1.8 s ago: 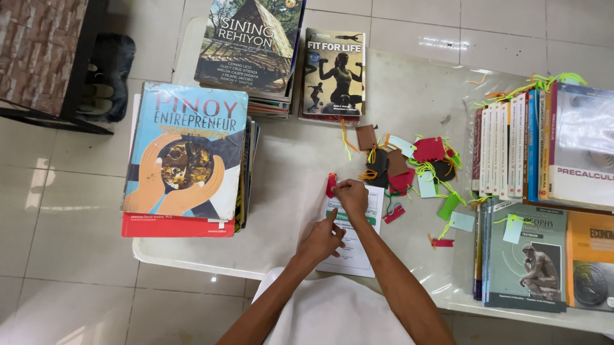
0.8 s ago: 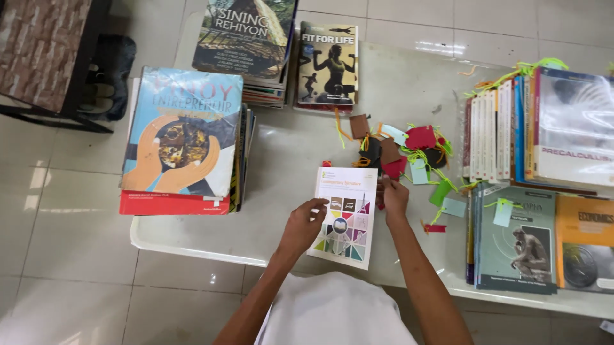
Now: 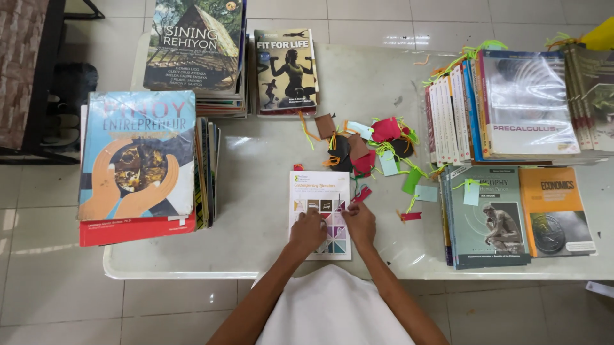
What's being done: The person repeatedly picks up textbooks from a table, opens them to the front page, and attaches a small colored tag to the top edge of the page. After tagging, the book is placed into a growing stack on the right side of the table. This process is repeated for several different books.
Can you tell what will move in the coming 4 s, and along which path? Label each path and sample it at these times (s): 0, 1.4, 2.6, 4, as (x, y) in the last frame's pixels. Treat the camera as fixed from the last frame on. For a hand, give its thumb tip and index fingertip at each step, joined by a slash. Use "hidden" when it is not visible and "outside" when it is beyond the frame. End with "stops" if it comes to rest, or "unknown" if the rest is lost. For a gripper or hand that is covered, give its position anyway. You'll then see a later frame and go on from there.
white Contemporary Literature booklet: (319, 215) (349, 240) (492, 252) (532, 214)
small red tag with orange string: (297, 168) (339, 189) (501, 197) (543, 173)
left hand: (324, 230)/(320, 219) (346, 249)/(344, 238) (489, 262)/(483, 249) (540, 225)/(536, 214)
right hand: (344, 211)/(352, 209) (380, 248)/(381, 238) (542, 261)/(532, 257) (581, 223)/(582, 211)

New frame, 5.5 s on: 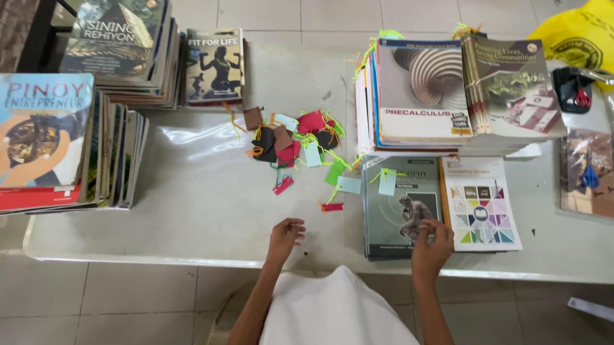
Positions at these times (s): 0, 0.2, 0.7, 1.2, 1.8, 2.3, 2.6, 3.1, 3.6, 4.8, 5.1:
Fit for Life book: (214, 65) (214, 65) (214, 65) (214, 65) (215, 72) (217, 82) (216, 106) (225, 212) (225, 220) (222, 197) (206, 198)
left hand: (295, 226)/(302, 222) (276, 226)/(283, 223) (205, 204)/(213, 201) (166, 134)/(169, 133) (183, 101)/(183, 101) (189, 116)/(189, 115) (186, 141)/(189, 140) (178, 248)/(178, 250) (188, 221)/(188, 223) (203, 222)/(202, 189) (192, 209)/(193, 191)
right hand: (424, 225)/(423, 221) (398, 220)/(397, 214) (262, 199)/(261, 196) (225, 124)/(226, 128) (230, 96)/(237, 100) (233, 94)/(237, 97) (233, 121)/(236, 119) (247, 249)/(254, 237) (250, 219)/(254, 215) (218, 225)/(218, 211) (219, 222)/(216, 209)

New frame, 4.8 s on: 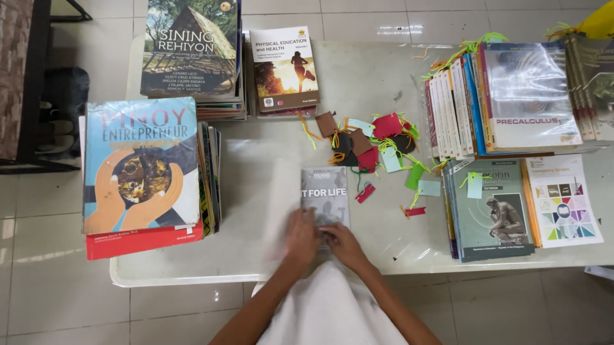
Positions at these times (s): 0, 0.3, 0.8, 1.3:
Fit for Life book: (321, 211) (304, 213) stops
left hand: (317, 242)/(311, 208) (300, 228)/(299, 209) stops
right hand: (326, 242)/(322, 227) (330, 240)/(325, 227) (354, 202)/(351, 198) (364, 166)/(375, 156)

